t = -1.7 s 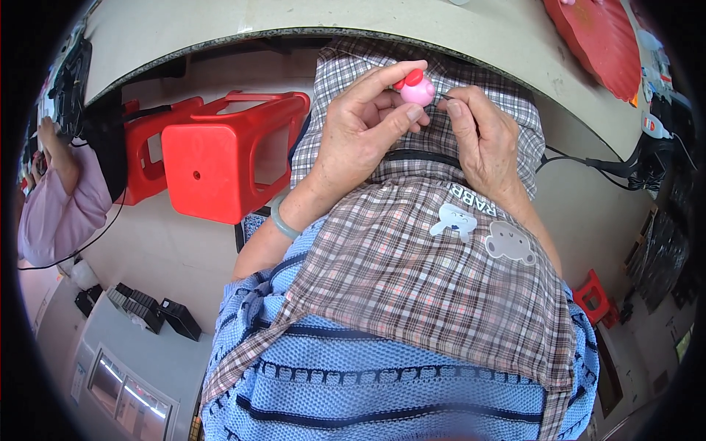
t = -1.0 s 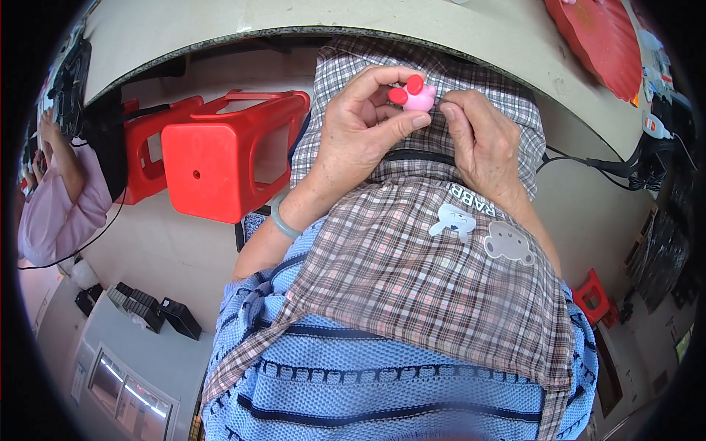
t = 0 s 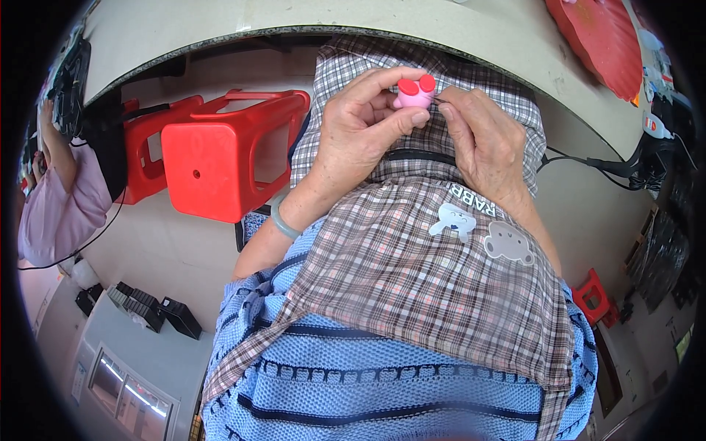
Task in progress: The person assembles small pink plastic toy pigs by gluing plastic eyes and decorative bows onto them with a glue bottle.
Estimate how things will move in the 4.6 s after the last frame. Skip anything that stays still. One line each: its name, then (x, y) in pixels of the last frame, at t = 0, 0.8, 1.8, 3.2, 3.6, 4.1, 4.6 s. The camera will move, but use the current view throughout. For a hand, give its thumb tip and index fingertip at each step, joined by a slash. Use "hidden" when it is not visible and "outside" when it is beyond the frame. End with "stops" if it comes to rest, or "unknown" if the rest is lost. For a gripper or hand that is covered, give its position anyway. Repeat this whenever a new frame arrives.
left hand: (427, 116)/(424, 76) (418, 109)/(417, 73) (417, 108)/(416, 80) (419, 108)/(412, 86) (417, 104)/(410, 82) (416, 107)/(409, 83) (410, 100)/(409, 72)

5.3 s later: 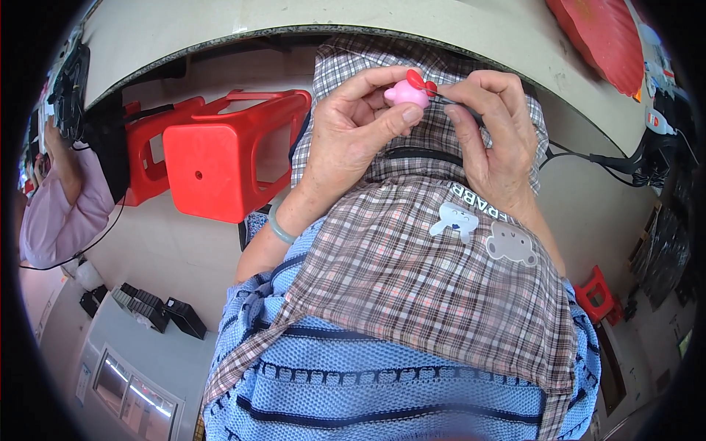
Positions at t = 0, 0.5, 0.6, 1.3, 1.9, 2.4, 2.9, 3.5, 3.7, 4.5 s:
grey utility knife: (466, 108) (461, 110) (462, 112) (458, 95) (460, 115) (477, 103) (466, 114) (483, 103) (511, 84) (539, 21)
left hand: (415, 111)/(409, 69) (420, 111)/(410, 74) (419, 111)/(410, 74) (418, 105)/(414, 68) (428, 116)/(416, 79) (417, 101)/(414, 67) (411, 101)/(421, 77) (412, 94)/(429, 76) (412, 101)/(422, 83) (413, 105)/(426, 86)
right hand: (451, 105)/(448, 88) (442, 101)/(442, 88) (441, 102)/(441, 89) (453, 103)/(452, 90) (443, 107)/(445, 94) (462, 99)/(465, 83) (456, 109)/(450, 95) (468, 101)/(466, 83) (499, 79)/(501, 56) (519, 42)/(511, 16)

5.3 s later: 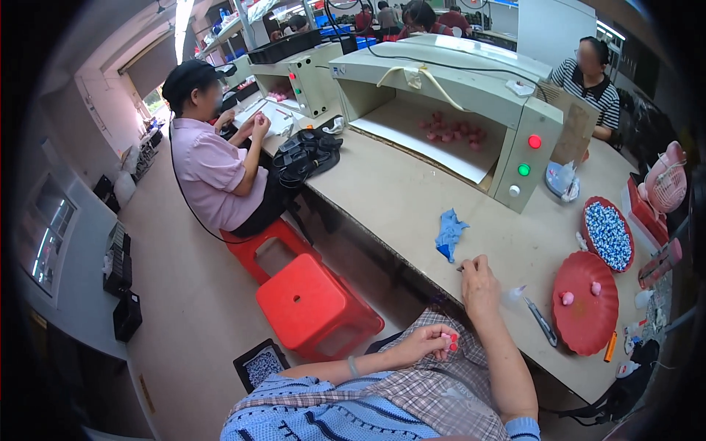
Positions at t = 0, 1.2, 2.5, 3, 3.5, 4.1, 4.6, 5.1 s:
pink toy figure with red feet: (449, 342) (477, 339) (475, 354) (471, 358) (476, 355) (472, 355) (480, 350) (481, 354)
folded grey and red sandpaper piece: (461, 268) (492, 346) (483, 355) (480, 361) (495, 358) (484, 358) (493, 359) (495, 361)
left hand: (449, 338)/(457, 337) (474, 350)/(485, 328) (474, 357)/(483, 346) (470, 359)/(478, 352) (474, 351)/(483, 347) (470, 359)/(481, 345) (475, 354)/(486, 338) (476, 361)/(489, 345)
right hand: (469, 274)/(469, 271) (496, 348)/(498, 340) (490, 359)/(492, 352) (482, 370)/(487, 361) (501, 360)/(503, 356) (487, 369)/(487, 360) (499, 359)/(499, 353) (501, 362)/(500, 354)

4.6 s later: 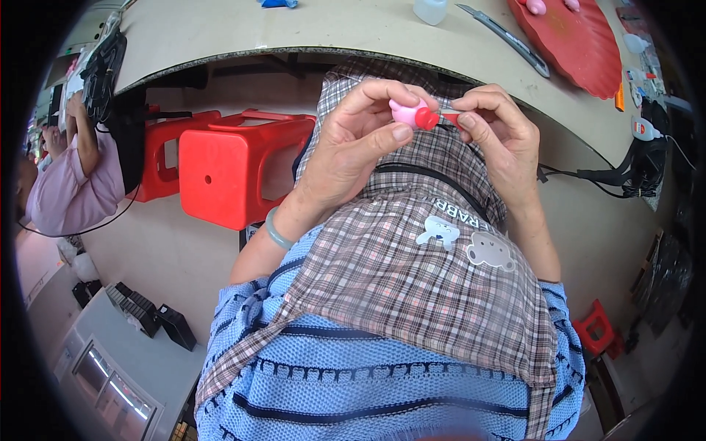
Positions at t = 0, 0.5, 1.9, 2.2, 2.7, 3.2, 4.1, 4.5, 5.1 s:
pink toy figure with red feet: (414, 114) (421, 119) (431, 133) (425, 133) (423, 122) (425, 125) (417, 115) (412, 117) (417, 111)
left hand: (407, 126)/(414, 88) (418, 137)/(429, 97) (424, 143)/(433, 109) (418, 143)/(426, 109) (425, 146)/(427, 100) (424, 149)/(433, 106) (426, 141)/(428, 92) (422, 141)/(426, 94) (414, 127)/(426, 87)
right hand: (463, 116)/(458, 104) (468, 122)/(460, 108) (462, 130)/(460, 114) (461, 145)/(449, 134) (455, 127)/(452, 120) (456, 123)/(452, 112) stops

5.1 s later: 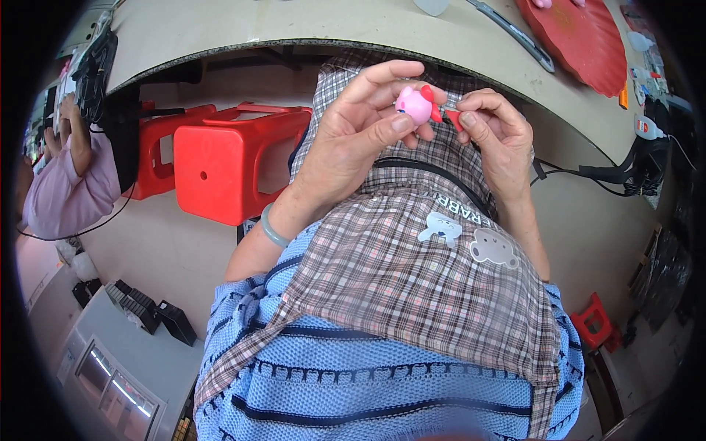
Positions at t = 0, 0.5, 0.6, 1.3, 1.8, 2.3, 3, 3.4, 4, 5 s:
pink toy figure with red feet: (417, 106) (415, 112) (414, 112) (422, 113) (422, 116) (420, 116) (420, 122) (422, 123) (420, 121) (416, 121)
folded grey and red sandpaper piece: (457, 119) (465, 121) (472, 119) (477, 129) (474, 133) (479, 132) (467, 144) (467, 142) (465, 137) (466, 134)
left hand: (414, 123)/(426, 80) (411, 120)/(429, 89) (412, 121)/(429, 92) (414, 121)/(421, 90) (423, 128)/(425, 98) (426, 129)/(426, 100) (419, 115)/(424, 112) (413, 111)/(425, 119) (406, 107)/(424, 118) (431, 135)/(423, 117)

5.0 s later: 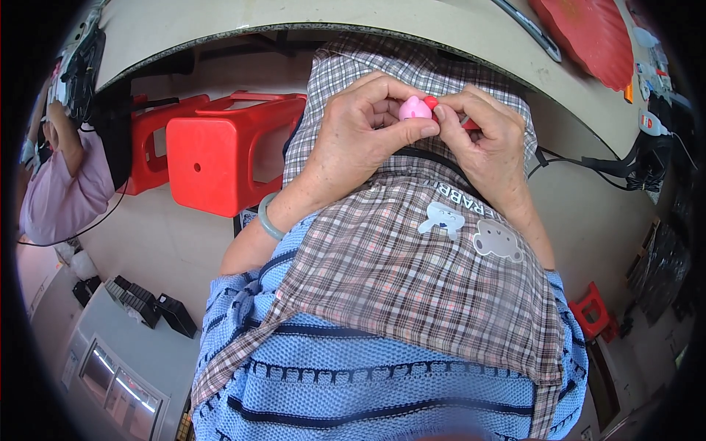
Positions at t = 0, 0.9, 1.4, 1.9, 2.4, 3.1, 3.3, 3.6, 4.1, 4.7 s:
pink toy figure with red feet: (417, 109) (422, 108) (426, 112) (425, 106) (420, 92) (414, 97) (414, 97) (415, 94) (418, 97) (419, 100)
folded grey and red sandpaper piece: (470, 123) (470, 121) (463, 139) (473, 131) (483, 124) (480, 128) (481, 129) (481, 123) (462, 100) (466, 97)
left hand: (433, 124)/(425, 105) (407, 89)/(421, 90) (415, 98)/(423, 93) (422, 104)/(427, 85) (402, 89)/(423, 59) (417, 109)/(429, 68) (420, 111)/(430, 67) (419, 109)/(428, 66) (420, 106)/(428, 71) (425, 114)/(430, 77)
right hand: (437, 110)/(441, 110) (423, 135)/(426, 84) (411, 138)/(426, 84) (417, 129)/(429, 77) (427, 133)/(441, 63) (426, 136)/(437, 75) (427, 136)/(436, 79) (435, 131)/(441, 74) (475, 91)/(451, 84) (468, 98)/(453, 73)

